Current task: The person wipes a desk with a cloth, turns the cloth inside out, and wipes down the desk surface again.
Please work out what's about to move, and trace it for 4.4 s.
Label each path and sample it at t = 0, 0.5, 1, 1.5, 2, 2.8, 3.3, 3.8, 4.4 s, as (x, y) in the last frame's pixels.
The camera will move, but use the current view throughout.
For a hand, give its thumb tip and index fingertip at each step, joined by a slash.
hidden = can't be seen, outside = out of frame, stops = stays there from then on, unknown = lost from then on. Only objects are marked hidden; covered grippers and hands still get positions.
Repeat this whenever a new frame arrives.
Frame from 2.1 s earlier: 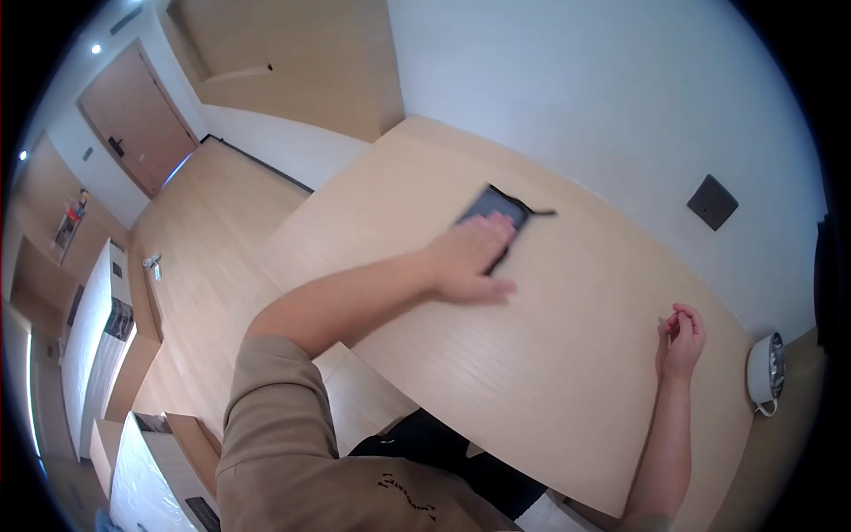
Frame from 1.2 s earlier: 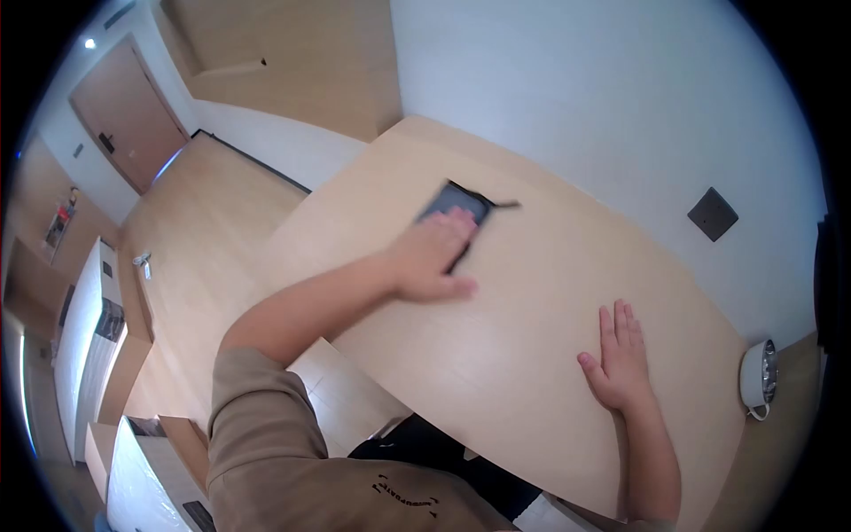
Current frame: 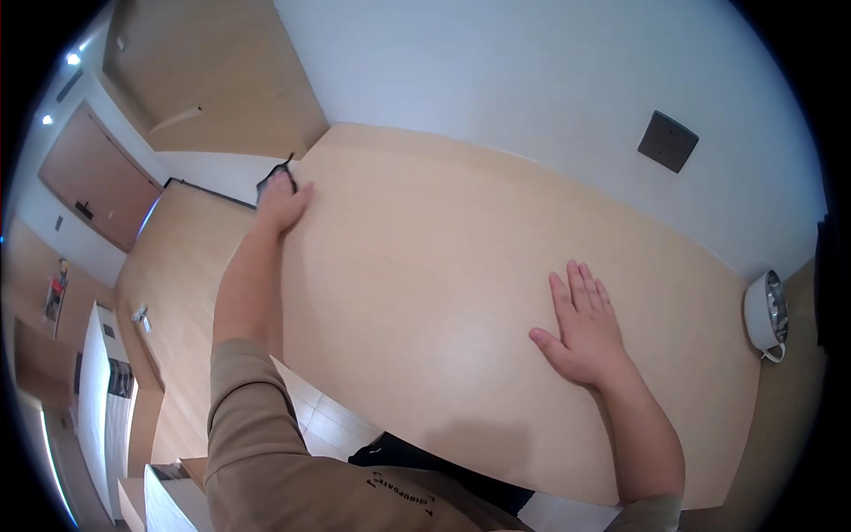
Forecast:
gray and green cleaning cloth: (275, 182) (398, 187) (365, 179) (481, 212) (512, 236) (525, 218) (682, 276) (617, 254) (696, 283)
left hand: (311, 184)/(283, 172) (434, 242)/(413, 185) (397, 220)/(374, 172) (517, 275)/(496, 210) (484, 239)/(490, 197) (459, 206)/(457, 179) (472, 222)/(451, 180) (479, 228)/(450, 179) (481, 226)/(455, 178)

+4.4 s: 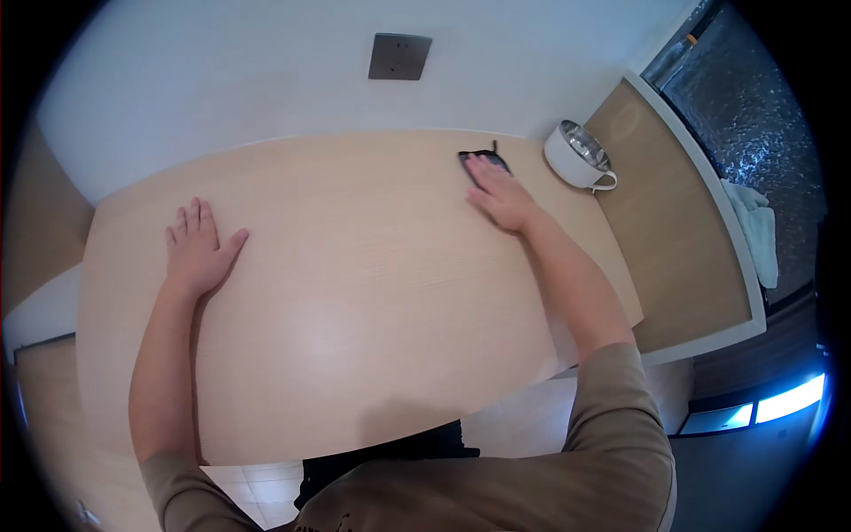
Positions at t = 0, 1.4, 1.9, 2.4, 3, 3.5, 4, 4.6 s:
gray and green cleaning cloth: (484, 166) (419, 138) (525, 143) (340, 150) (494, 141) (284, 155) (476, 137) (366, 140)
right hand: (469, 193)/(471, 160) (399, 164)/(407, 136) (498, 141)/(517, 135) (314, 191)/(325, 150) (470, 145)/(484, 134) (244, 180)/(266, 148) (452, 142)/(467, 132) (317, 153)/(351, 135)

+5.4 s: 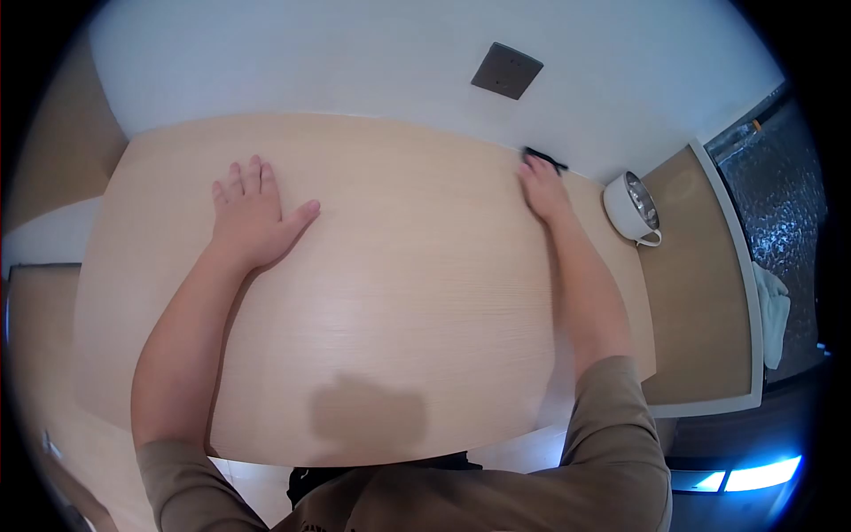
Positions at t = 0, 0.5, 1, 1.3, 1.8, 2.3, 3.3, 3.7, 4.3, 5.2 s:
gray and green cleaning cloth: (541, 164) (488, 149) (336, 148) (340, 145) (347, 127) (235, 134) (192, 178) (358, 355) (373, 350) (497, 490)
left hand: (308, 206)/(259, 162) (309, 208)/(257, 165) (308, 207)/(256, 163) (307, 207)/(258, 164) (405, 154)/(361, 120) (284, 138)/(256, 115) (251, 204)/(213, 160) (379, 459)/(400, 382) (346, 397)/(342, 388) (422, 491)/(431, 431)
right hand: (524, 168)/(530, 157) (447, 150)/(470, 138) (311, 109)/(318, 109) (454, 136)/(437, 145) (468, 128)/(439, 150) (474, 131)/(446, 152) (442, 139)/(428, 156) (401, 308)/(400, 291) (435, 325)/(428, 298) (658, 464)/(640, 442)

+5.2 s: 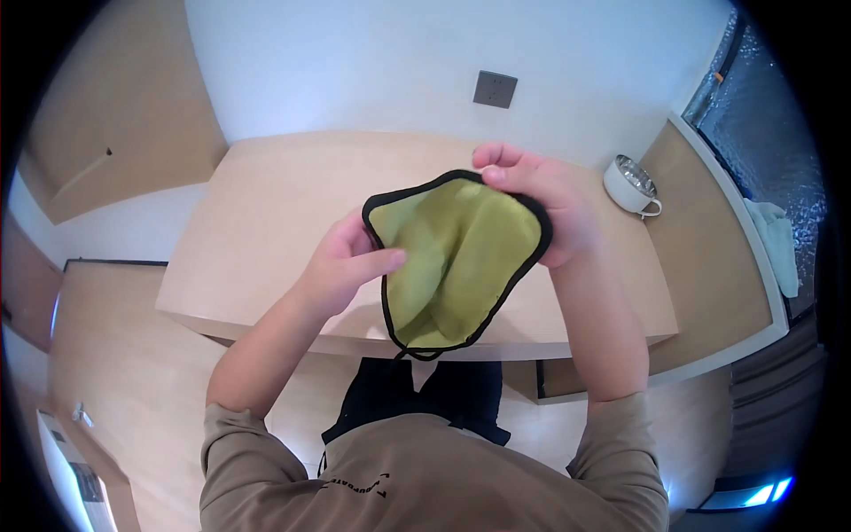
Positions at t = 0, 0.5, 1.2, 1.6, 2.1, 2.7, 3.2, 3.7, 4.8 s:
gray and green cleaning cloth: (449, 259) (455, 253) (444, 275) (443, 279) (441, 286) (446, 304) (453, 286) (440, 273) (441, 293)
left hand: (401, 242)/(409, 213) (373, 206)/(395, 210) (379, 245)/(379, 242) (402, 298)/(401, 282) (390, 295)/(389, 288) (385, 290)/(385, 274) (375, 257)/(389, 248) (404, 295)/(413, 252) (391, 339)/(406, 325)
right hand: (495, 168)/(479, 162) (561, 196)/(549, 164) (478, 232)/(479, 213) (475, 310)/(470, 264) (483, 307)/(475, 272) (496, 290)/(500, 284) (518, 234)/(516, 243) (439, 345)/(429, 302) (488, 340)/(472, 326)

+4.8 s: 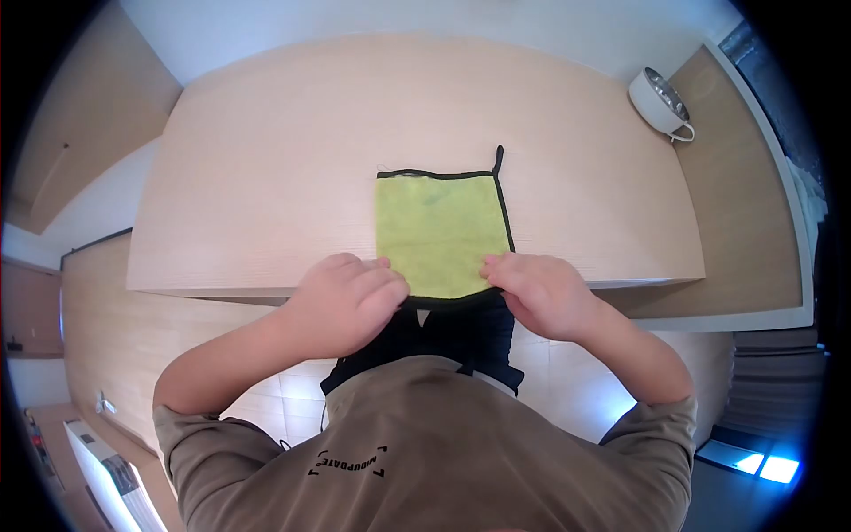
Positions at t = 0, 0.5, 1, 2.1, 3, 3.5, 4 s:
gray and green cleaning cloth: (441, 235) (440, 194) (499, 190) (641, 232) (689, 238) (584, 230) (526, 225)
left hand: (378, 304)/(396, 286) (381, 164)/(378, 151) (338, 167)/(340, 165) (327, 172)/(328, 181) (318, 174)/(321, 182) (338, 182)/(335, 192) (332, 177)/(331, 197)
right hand: (507, 294)/(487, 279) (486, 176)/(484, 154) (465, 232)/(454, 182) (606, 219)/(632, 197) (680, 214)/(685, 209) (529, 216)/(572, 192) (472, 233)/(503, 192)

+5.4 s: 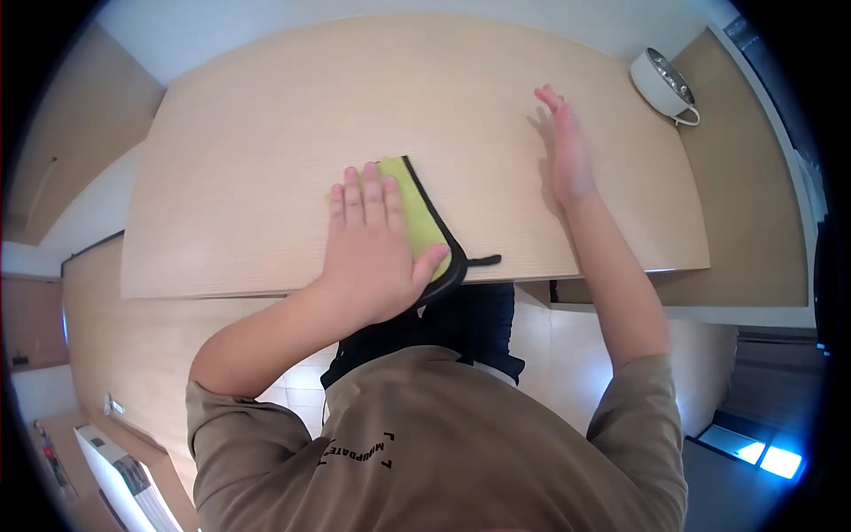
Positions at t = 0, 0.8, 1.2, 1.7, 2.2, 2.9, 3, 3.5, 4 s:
gray and green cleaning cloth: (408, 226) (405, 215) (196, 246) (375, 219) (128, 262) (155, 238) (181, 229) (121, 222) (187, 219)
left hand: (435, 245)/(384, 176) (474, 286)/(438, 192) (248, 298)/(210, 216) (429, 312)/(410, 211) (159, 275)/(126, 235) (212, 247)/(164, 212) (227, 260)/(188, 200) (144, 208)/(118, 198) (219, 262)/(195, 192)
right hand: (561, 104)/(533, 85) (585, 120)/(545, 94) (595, 125)/(545, 96) (572, 123)/(527, 100) (582, 120)/(536, 96) (568, 129)/(524, 117) (563, 130)/(525, 120) (547, 144)/(524, 127) (552, 141)/(527, 136)

